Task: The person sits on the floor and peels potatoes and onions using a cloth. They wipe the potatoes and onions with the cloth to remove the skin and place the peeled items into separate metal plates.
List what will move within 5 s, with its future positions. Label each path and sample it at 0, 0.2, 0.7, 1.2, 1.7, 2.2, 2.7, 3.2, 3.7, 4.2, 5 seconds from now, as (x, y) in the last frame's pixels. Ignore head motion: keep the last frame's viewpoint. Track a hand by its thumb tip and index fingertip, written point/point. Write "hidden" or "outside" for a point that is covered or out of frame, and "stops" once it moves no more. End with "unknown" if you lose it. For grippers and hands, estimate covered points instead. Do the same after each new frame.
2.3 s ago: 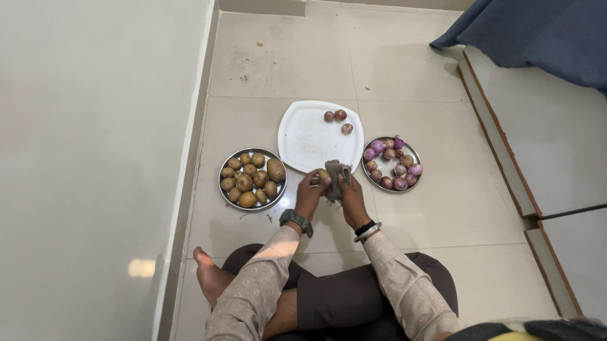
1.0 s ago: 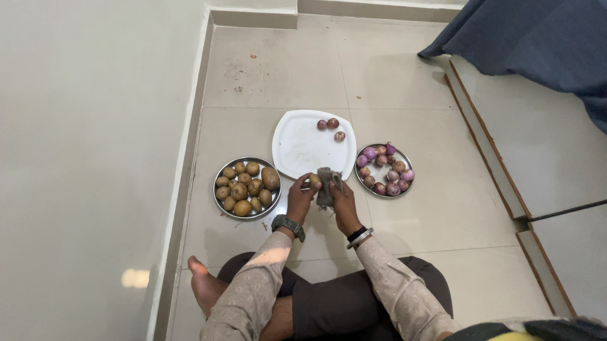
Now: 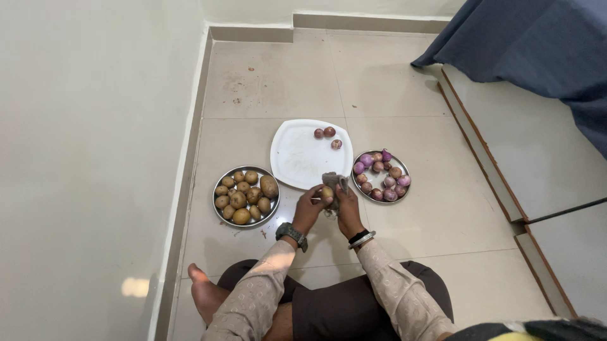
small brown potato: (326, 192) (299, 184) (303, 184) (318, 189) (325, 193) (331, 195) (330, 198) (331, 197) (334, 198) (333, 198) (305, 187)
grey cloth: (333, 185) (316, 196) (319, 195) (328, 191) (331, 185) (337, 181) (335, 183) (335, 181) (338, 180) (337, 181) (321, 194)
left hand: (331, 200)/(325, 186) (306, 186)/(297, 177) (310, 187)/(301, 179) (322, 194)/(316, 183) (329, 198)/(324, 186) (336, 205)/(330, 188) (336, 209)/(328, 191) (336, 208)/(329, 190) (339, 209)/(332, 190) (338, 208)/(330, 191) (314, 193)/(301, 181)
right hand: (340, 186)/(332, 182) (324, 193)/(317, 188) (326, 191)/(319, 187) (333, 189)/(327, 184) (337, 186)/(329, 182) (342, 184)/(336, 179) (337, 187)/(331, 183) (338, 186)/(333, 181) (341, 184)/(336, 178) (340, 186)/(335, 180) (328, 190)/(323, 184)

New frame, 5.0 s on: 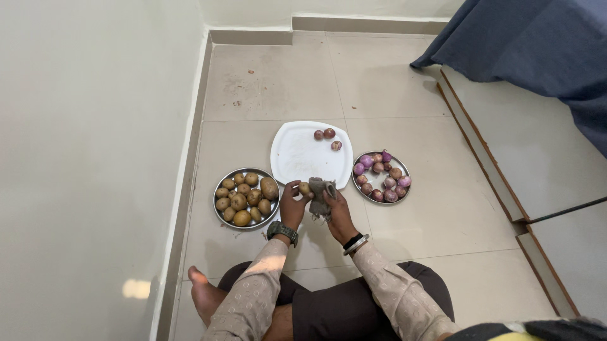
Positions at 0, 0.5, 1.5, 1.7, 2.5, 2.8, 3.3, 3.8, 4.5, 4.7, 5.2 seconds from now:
small brown potato: (304, 189) (310, 189) (322, 193) (306, 189) (333, 198) (309, 188) (304, 187) (307, 189) (323, 196) stops
grey cloth: (320, 195) (323, 193) (331, 187) (319, 194) (337, 182) (322, 191) (319, 193) (321, 193) (330, 184) stops
left hand: (313, 194)/(300, 182) (317, 197)/(305, 183) (329, 203)/(320, 187) (314, 196)/(302, 182) (337, 209)/(328, 191) (316, 195)/(304, 182) (313, 194)/(299, 181) (315, 196)/(302, 183) (329, 204)/(319, 188) stops
right hand: (327, 192)/(322, 186) (328, 192)/(323, 184) (336, 187)/(331, 181) (324, 192)/(319, 185) (341, 186)/(336, 181) (327, 191)/(322, 184) (325, 191)/(320, 184) (325, 192)/(320, 184) (333, 187)/(329, 180) stops

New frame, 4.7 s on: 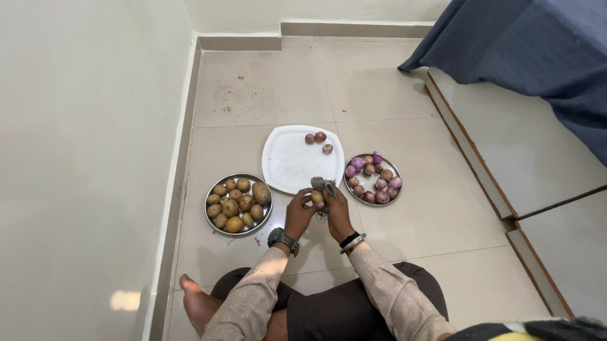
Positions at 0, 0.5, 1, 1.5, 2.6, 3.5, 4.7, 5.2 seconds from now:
small brown potato: (317, 197) (320, 198) (322, 201) (325, 203) (326, 204) (305, 193) (309, 195) (303, 193)
left hand: (323, 204)/(314, 189) (325, 206)/(316, 191) (328, 209)/(319, 193) (330, 212)/(322, 196) (331, 212)/(323, 197) (312, 198)/(302, 188) (316, 200)/(305, 189) (310, 197)/(299, 188)

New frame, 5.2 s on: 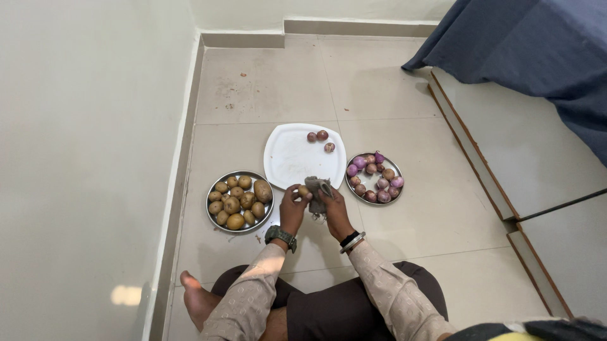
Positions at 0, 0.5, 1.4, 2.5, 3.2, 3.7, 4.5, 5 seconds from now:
small brown potato: (303, 191) (297, 189) (308, 195) (299, 190) (321, 203) (320, 202) (292, 182) (296, 183)
left hand: (310, 195)/(299, 186) (303, 191)/(294, 183) (314, 200)/(296, 181) (306, 199)/(281, 164) (328, 215)/(317, 180) (326, 216)/(316, 182) (297, 186)/(275, 176) (301, 188)/(279, 178)

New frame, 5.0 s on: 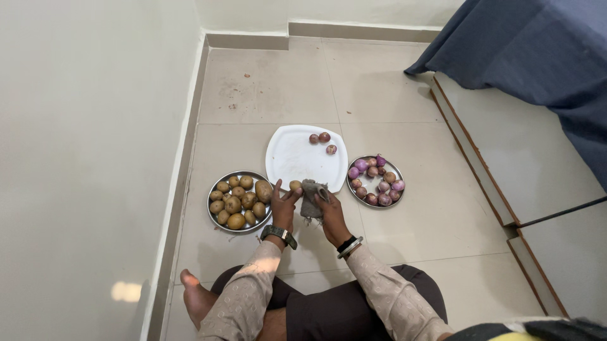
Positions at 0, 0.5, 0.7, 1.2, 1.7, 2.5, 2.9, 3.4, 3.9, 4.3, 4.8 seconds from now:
small brown potato: (296, 187) (300, 190) (308, 197) (311, 200) (314, 199) hidden hidden (252, 182) (251, 186) stops
grey cloth: (312, 197) (314, 197) (315, 190) (320, 188) (321, 188) (310, 193) (309, 194) (322, 192) (320, 195) (321, 194) (325, 190)
left hand: (301, 191)/(279, 181) (308, 194)/(285, 180) (318, 205)/(296, 172) (320, 207)/(306, 171) (318, 208)/(309, 173) (313, 205)/(298, 169) (313, 202)/(296, 167) (260, 185)/(250, 172) (256, 189)/(247, 180) (253, 191)/(242, 177) (263, 184)/(256, 171)
right hand: (318, 195)/(314, 188) (318, 199)/(314, 187) (321, 200)/(315, 181) (325, 196)/(319, 179) (326, 198)/(319, 181) (318, 202)/(309, 186) (317, 204)/(307, 189) (325, 194)/(322, 183) (323, 195)/(319, 185) (323, 194)/(318, 186) (328, 188)/(325, 180)

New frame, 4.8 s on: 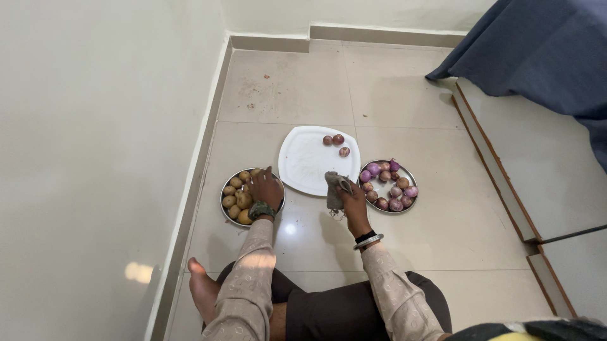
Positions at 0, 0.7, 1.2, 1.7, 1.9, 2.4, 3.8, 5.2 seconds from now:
grey cloth: (336, 189) (387, 176) (385, 176) (384, 175) (386, 177) (345, 186) (338, 194) (333, 202)
small red onion: (344, 152) (344, 152) (344, 152) (342, 158) (341, 161) hidden (329, 204) (320, 201)
left hand: (275, 181)/(269, 167) (325, 217)/(330, 195) (332, 193)/(328, 185) (335, 159)/(336, 148) (341, 164)/(339, 153) (340, 190)/(341, 183) (330, 205)/(328, 195) (322, 199)/(315, 187)
right hand: (339, 188)/(336, 180) (397, 174)/(397, 168) (396, 173)/(395, 166) (395, 175)/(391, 169) (395, 177)/(391, 171) (348, 193)/(348, 177) (342, 194)/(337, 187) (341, 199)/(337, 194)

